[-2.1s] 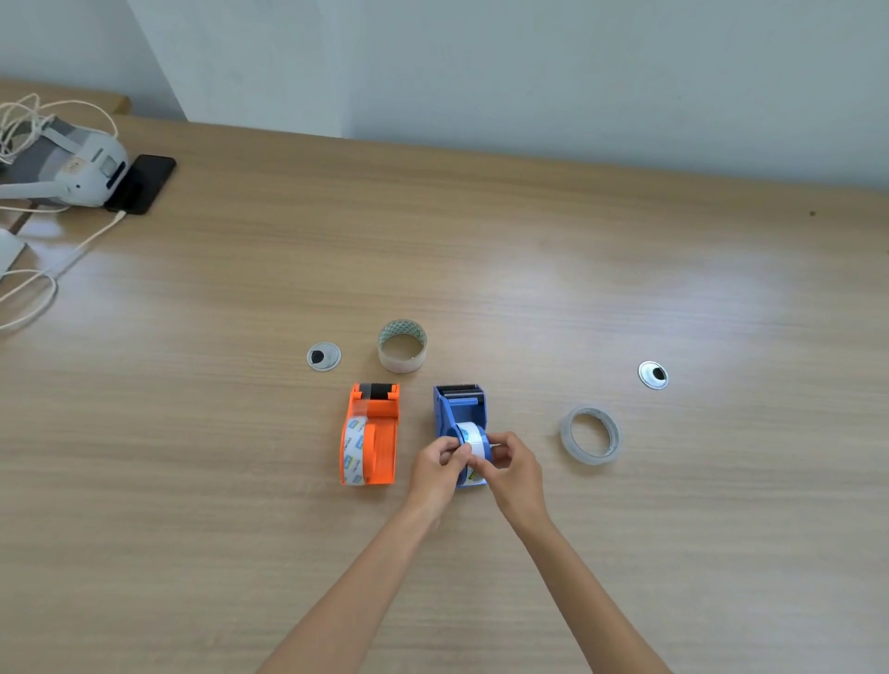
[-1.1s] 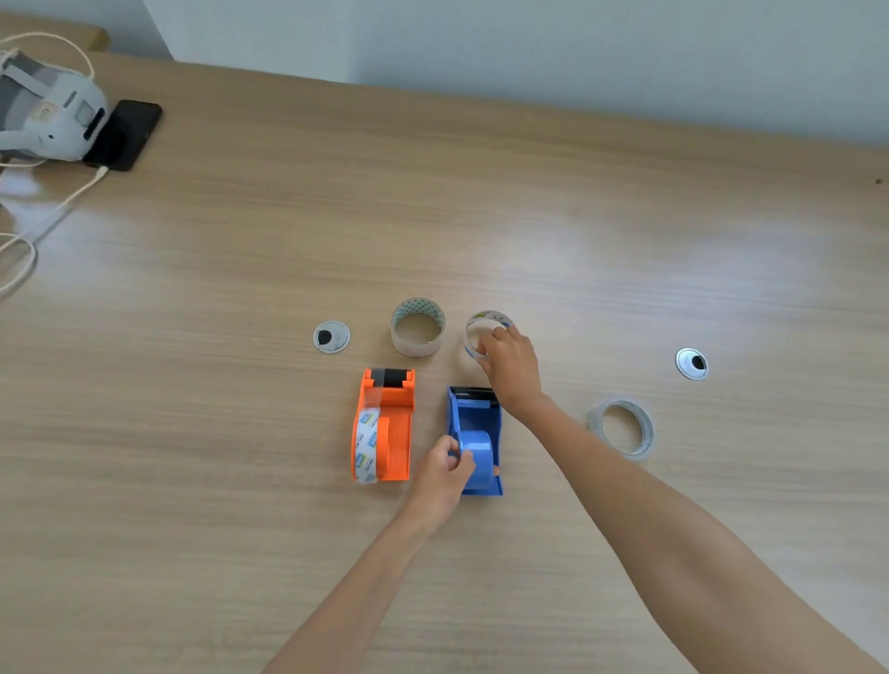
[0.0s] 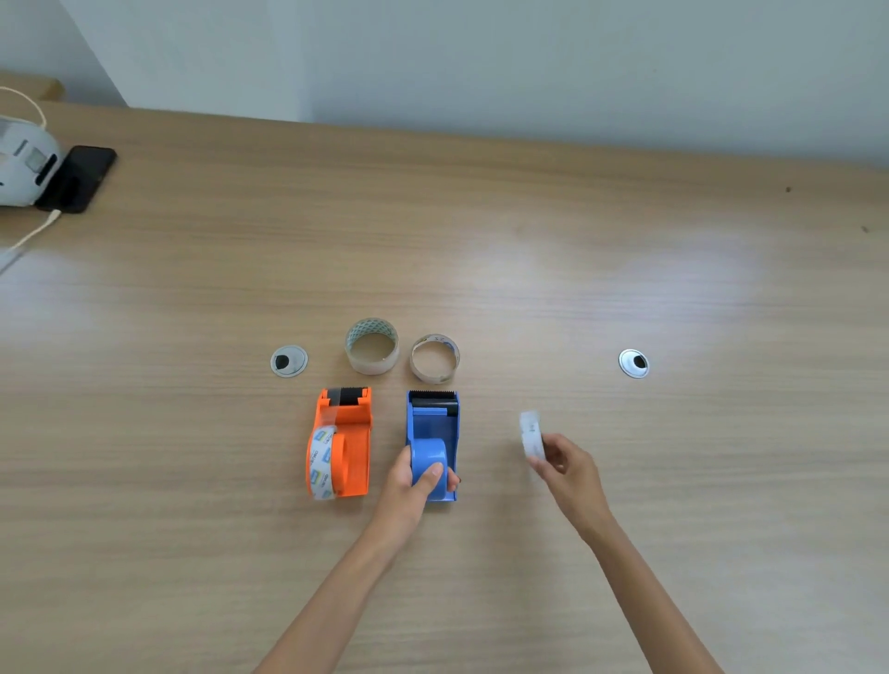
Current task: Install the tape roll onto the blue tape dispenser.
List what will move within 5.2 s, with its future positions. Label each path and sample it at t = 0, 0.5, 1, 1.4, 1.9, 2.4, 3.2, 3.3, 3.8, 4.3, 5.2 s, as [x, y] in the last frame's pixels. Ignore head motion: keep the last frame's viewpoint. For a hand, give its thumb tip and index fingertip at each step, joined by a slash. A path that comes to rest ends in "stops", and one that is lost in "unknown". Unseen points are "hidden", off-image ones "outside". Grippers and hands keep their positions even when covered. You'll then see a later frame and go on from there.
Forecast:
blue tape dispenser: [433, 443] [434, 458] [413, 462] [436, 478] [441, 488] [442, 499] [447, 507] [446, 498] [435, 478] [431, 467] [436, 477]
clear tape roll: [532, 438] [477, 493] [452, 497] [430, 500] [422, 511] [438, 513] [431, 506] [433, 498] [419, 477] [416, 466] [416, 475]
left hand: [436, 465]/[445, 471] [470, 477]/[463, 456] [477, 489]/[453, 450] [435, 455]/[459, 451] [417, 454]/[455, 472] [423, 467]/[463, 462] [442, 474]/[459, 505] [445, 477]/[465, 495] [428, 443]/[452, 467] [426, 437]/[448, 453] [422, 434]/[447, 461]
right hand: [530, 459]/[527, 447] [489, 483]/[468, 470] [470, 486]/[436, 472] [441, 489]/[445, 453] [421, 522]/[429, 450] [428, 475]/[423, 464] [428, 442]/[435, 445] [435, 427]/[438, 432] [414, 410]/[421, 414] [410, 397]/[416, 400] [406, 368]/[411, 374]

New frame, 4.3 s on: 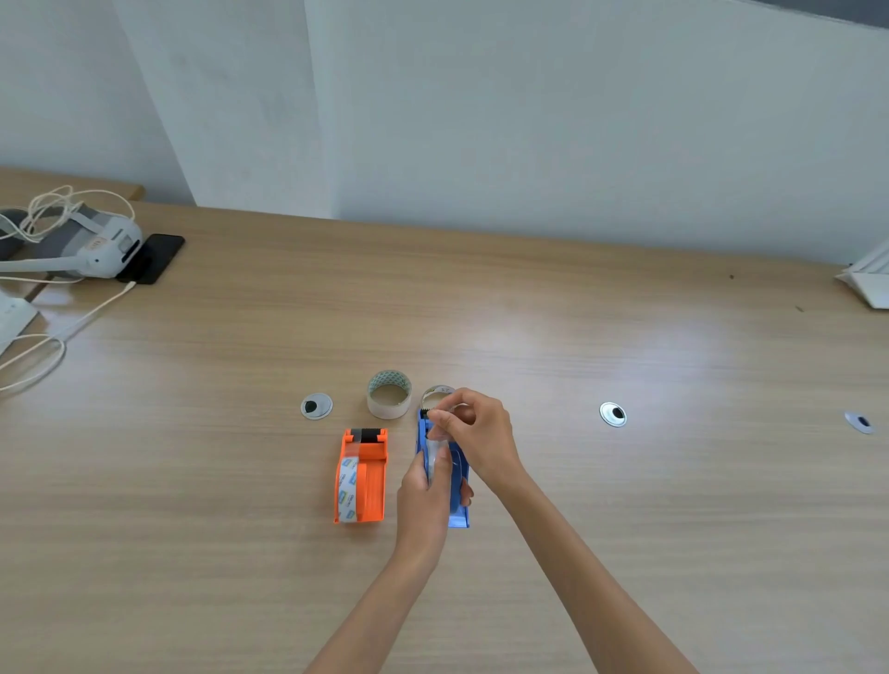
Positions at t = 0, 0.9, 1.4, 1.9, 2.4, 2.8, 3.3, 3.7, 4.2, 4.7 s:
blue tape dispenser: [447, 467] [453, 469] [449, 447] [462, 468] [452, 451] [446, 450] [446, 451] [446, 451] [436, 446] [438, 442]
left hand: [444, 442]/[460, 456] [443, 434]/[461, 458] [456, 458]/[472, 460] [451, 443]/[456, 484] [448, 466]/[459, 485] [446, 464]/[459, 483] [451, 473]/[464, 483] [447, 470]/[464, 479] [440, 468]/[457, 472] [451, 473]/[465, 469]
right hand: [432, 411]/[437, 415] [432, 385]/[435, 391] [459, 357]/[460, 361] [450, 352]/[452, 365] [488, 331]/[468, 371] [514, 338]/[447, 378] [457, 370]/[450, 371] [454, 370]/[447, 369] [475, 377]/[473, 379] [480, 401]/[480, 411]

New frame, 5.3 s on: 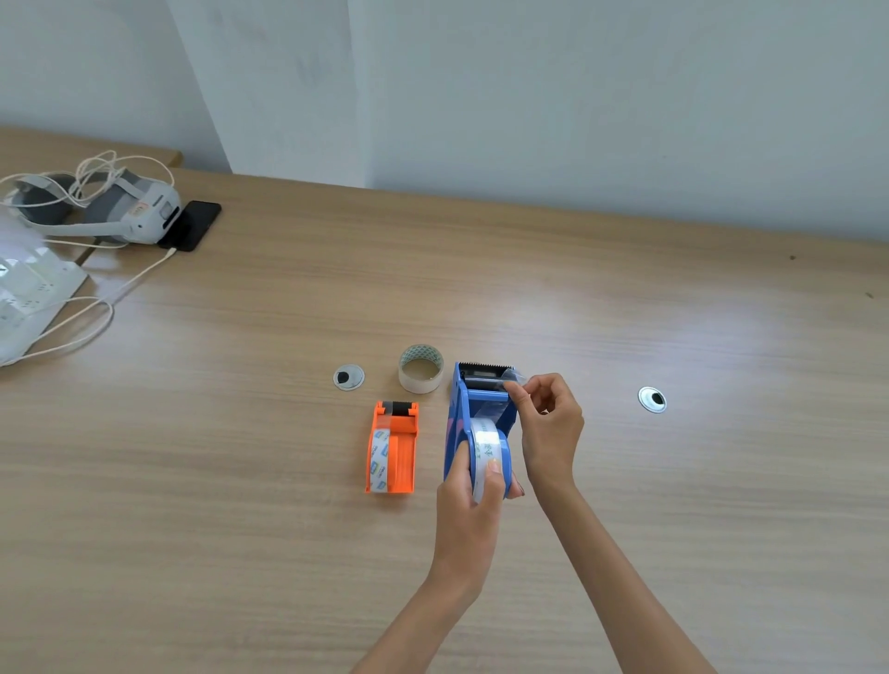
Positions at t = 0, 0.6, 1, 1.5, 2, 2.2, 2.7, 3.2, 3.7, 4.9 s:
blue tape dispenser: [482, 427] [476, 425] [482, 423] [484, 419] [489, 428] [494, 426] [486, 416] [486, 418] [487, 420] [503, 419]
left hand: [497, 455]/[505, 454] [492, 455]/[501, 452] [498, 457]/[508, 456] [497, 452]/[510, 451] [505, 436]/[511, 459] [495, 426]/[502, 463] [488, 428]/[504, 458] [494, 433]/[503, 465] [487, 440]/[499, 477] [503, 449]/[514, 483]
right hand: [508, 378]/[523, 397] [495, 376]/[505, 383] [487, 366]/[490, 368] [483, 355]/[487, 361] [475, 368]/[479, 375] [481, 366]/[486, 374] [476, 350]/[481, 351] [484, 353]/[488, 360] [483, 349]/[471, 348] [490, 340]/[475, 333]

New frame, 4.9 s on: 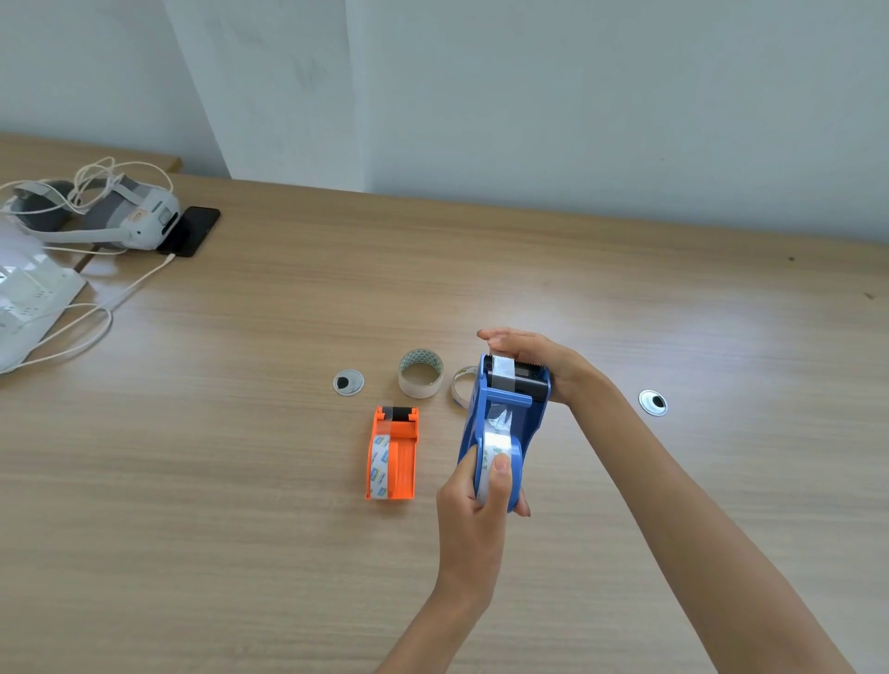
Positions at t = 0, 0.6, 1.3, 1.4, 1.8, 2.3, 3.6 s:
blue tape dispenser: [503, 427] [508, 433] [486, 465] [481, 467] [466, 449] [475, 446] [474, 449]
clear tape roll: [495, 460] [494, 463] [475, 460] [471, 460] [454, 441] [470, 442] [470, 460]
left hand: [504, 457]/[515, 491] [503, 457]/[516, 490] [480, 441]/[495, 471] [474, 439]/[491, 468] [454, 422]/[472, 449] [470, 427]/[482, 448] [390, 450]/[398, 464]
right hand: [490, 346]/[475, 339] [483, 390]/[499, 399] [506, 432]/[486, 458] [500, 436]/[485, 463] [484, 428]/[465, 449] [501, 434]/[495, 453] [464, 445]/[475, 450]

